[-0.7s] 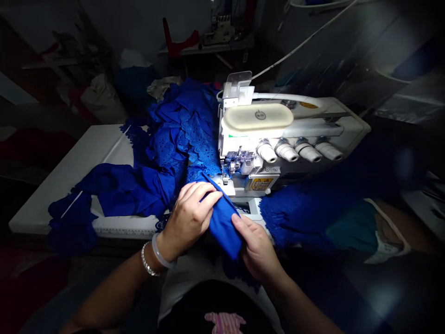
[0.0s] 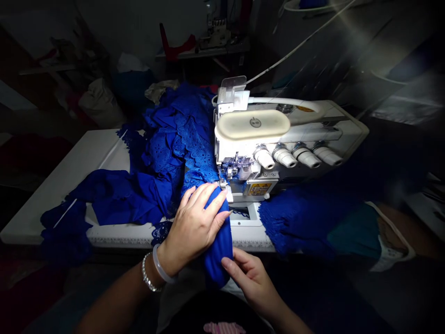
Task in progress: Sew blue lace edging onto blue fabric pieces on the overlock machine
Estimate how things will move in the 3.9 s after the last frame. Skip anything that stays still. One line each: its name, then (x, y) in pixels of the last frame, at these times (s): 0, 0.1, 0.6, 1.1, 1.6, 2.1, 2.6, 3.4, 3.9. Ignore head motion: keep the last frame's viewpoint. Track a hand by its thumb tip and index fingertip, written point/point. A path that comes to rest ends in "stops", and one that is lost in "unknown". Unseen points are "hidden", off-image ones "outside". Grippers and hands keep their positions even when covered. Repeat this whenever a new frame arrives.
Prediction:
blue fabric piece: (219, 239) (219, 239) (207, 227) (217, 215) (206, 217) stops
blue lace strip: hidden hidden hidden hidden hidden hidden (309, 227) (220, 260) (209, 261)
left hand: (226, 213)/(227, 192) (228, 211)/(229, 190) (203, 210)/(193, 188) (161, 188)/(176, 193) (185, 220)/(175, 198) (248, 259)/(261, 257) (295, 228)/(289, 208) (208, 301)/(224, 270) (205, 233)/(214, 227)
right hand: (223, 258)/(214, 266) (224, 255)/(217, 266) (218, 299)/(216, 307) (290, 249)/(288, 248) (308, 238)/(315, 230) (311, 239)/(303, 231) (326, 248)/(315, 237) (230, 261)/(218, 249) (217, 288)/(206, 275)

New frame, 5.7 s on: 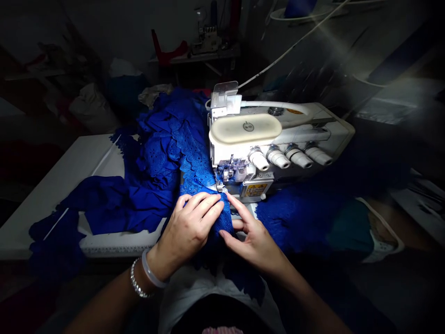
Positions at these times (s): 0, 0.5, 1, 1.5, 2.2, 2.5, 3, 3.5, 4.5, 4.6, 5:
blue fabric piece: (205, 237) (201, 244) (202, 247) (191, 240) (186, 215) (189, 203) (193, 196) (190, 200) (190, 198) (191, 197) (194, 195)
blue lace strip: (221, 218) (221, 218) (220, 216) (214, 234) (217, 230) (219, 250) (217, 221) (217, 213) (219, 212) (219, 209) (222, 212)
left hand: (212, 215)/(223, 203) (225, 218)/(224, 197) (229, 216)/(225, 192) (219, 205)/(216, 185) (201, 251)/(204, 258) (209, 225)/(225, 216) (210, 224)/(224, 216) (222, 244)/(230, 240) (218, 259)/(234, 247) (217, 256)/(233, 244) (220, 260)/(235, 249)
right hand: (223, 232)/(225, 193) (225, 229)/(224, 191) (224, 223)/(230, 189) (217, 257)/(224, 243) (227, 252)/(219, 243) (220, 281)/(205, 281) (213, 236)/(206, 216) (223, 230)/(207, 212) (228, 231)/(215, 210) (228, 228)/(216, 207) (228, 236)/(214, 223)

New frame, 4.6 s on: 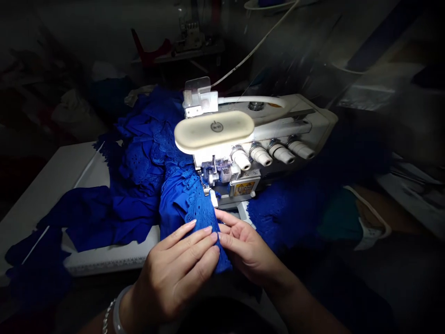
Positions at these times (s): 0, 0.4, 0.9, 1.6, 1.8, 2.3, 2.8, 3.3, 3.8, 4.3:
blue fabric piece: (175, 204) (177, 202) (176, 191) (188, 228) (194, 234) (187, 234) (175, 204) (174, 190) (192, 230) (174, 194)
blue lace strip: (204, 215) (208, 218) (201, 214) (186, 210) (183, 205) (186, 203) (201, 215) (204, 212) (187, 199) (206, 231)
left hand: (202, 268)/(220, 252) (205, 272)/(221, 258) (196, 236)/(207, 222) (189, 212)/(195, 203) (185, 204)/(189, 198) (186, 201)/(189, 195) (208, 257)/(218, 250) (199, 229)/(211, 219) (185, 206)/(193, 195) (213, 290)/(224, 285)
right hand: (213, 235)/(202, 212) (212, 245)/(200, 230) (200, 238)/(199, 242) (203, 277)/(207, 268) unknown

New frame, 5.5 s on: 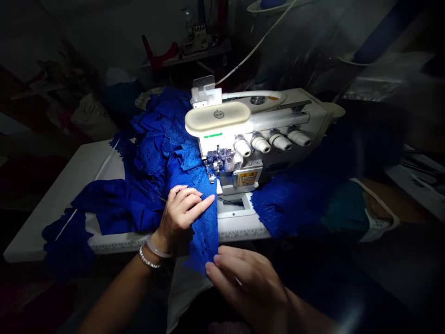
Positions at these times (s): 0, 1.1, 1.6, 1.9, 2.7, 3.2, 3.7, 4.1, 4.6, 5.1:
blue fabric piece: (179, 178) (176, 155) (170, 151) (157, 150) stops
blue lace strip: (204, 218) (188, 159) (182, 139) stops
blue fabric piece with lace trim: (111, 204) (111, 204) (163, 209) (178, 213) (221, 223) (198, 211) (211, 210) (205, 209) (209, 227) (204, 220)
left hand: (198, 208)/(213, 199) (183, 176)/(191, 163) (136, 125)/(131, 111) (151, 221)/(151, 203) (207, 196)/(218, 189) (188, 178)/(182, 176) (191, 201)/(202, 188) (177, 180)/(184, 177) (181, 224)/(193, 217) (167, 215)/(171, 216)
right hand: (220, 305)/(205, 274) (216, 205)/(214, 199) (178, 211)/(177, 216) unknown

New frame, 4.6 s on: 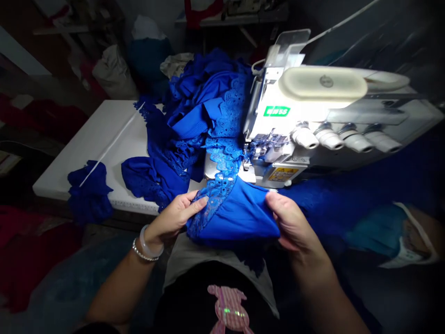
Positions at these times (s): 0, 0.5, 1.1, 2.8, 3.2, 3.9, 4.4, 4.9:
blue fabric piece with lace trim: (233, 212) (228, 205) (224, 201) (226, 190) stops
blue lace strip: hidden hidden hidden hidden hidden (247, 260) (192, 226) (224, 232)
left hand: (210, 202)/(218, 199) (197, 190)/(197, 192) (192, 172)/(191, 168) unknown
right hand: (261, 191)/(250, 194) (266, 190)/(262, 192) (263, 183)/(258, 192) (314, 231)/(321, 223) (340, 243)/(332, 232) (258, 267)/(249, 261) (213, 305)/(210, 307) (220, 254)/(216, 250)

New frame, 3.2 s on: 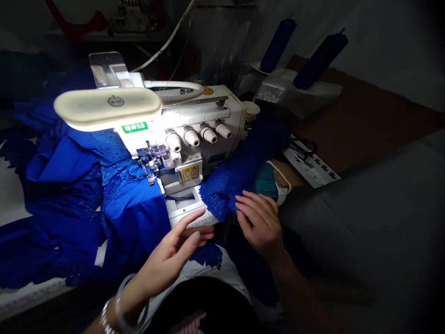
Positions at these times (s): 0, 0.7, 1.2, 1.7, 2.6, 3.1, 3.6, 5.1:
blue fabric piece with lace trim: (136, 215) (136, 215) (136, 215) (136, 215) (136, 215) (136, 215) (133, 231) (144, 240)
blue lace strip: hidden (152, 292) (88, 291) (129, 272) (144, 217) (147, 212) (153, 215) (159, 216)
left hand: (199, 235)/(208, 214) (97, 277)/(124, 229) (18, 237)/(20, 216) (117, 255)/(127, 236) (137, 189)/(132, 175) (133, 186)/(138, 182) (144, 213)/(154, 191) (125, 216)/(144, 196)
right hand: (237, 213)/(229, 208) (166, 290)/(152, 292) outside (137, 298)/(139, 293) (153, 230)/(158, 235) (153, 226)/(164, 229) unknown

